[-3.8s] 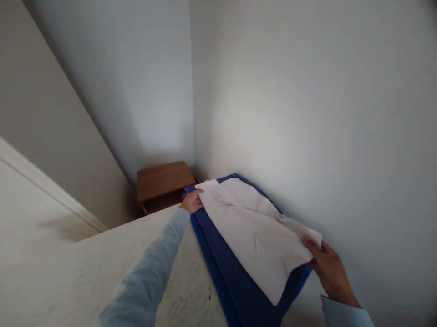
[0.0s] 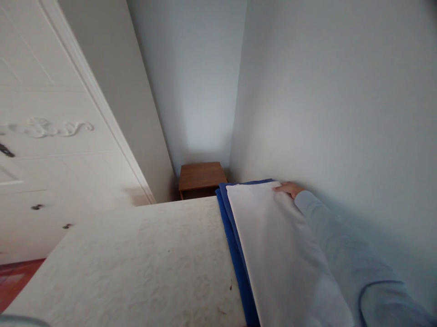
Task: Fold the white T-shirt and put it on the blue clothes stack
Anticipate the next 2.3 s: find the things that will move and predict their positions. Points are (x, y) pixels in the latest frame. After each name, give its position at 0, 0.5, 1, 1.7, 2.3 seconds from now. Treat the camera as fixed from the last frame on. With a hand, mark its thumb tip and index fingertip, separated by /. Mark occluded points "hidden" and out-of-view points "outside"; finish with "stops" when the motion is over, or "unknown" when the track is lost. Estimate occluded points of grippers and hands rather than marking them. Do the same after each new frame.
right hand: (272, 186)/(276, 184) (269, 181)/(272, 177) (235, 200)/(233, 193) (238, 200)/(239, 191) (298, 227)/(301, 215)

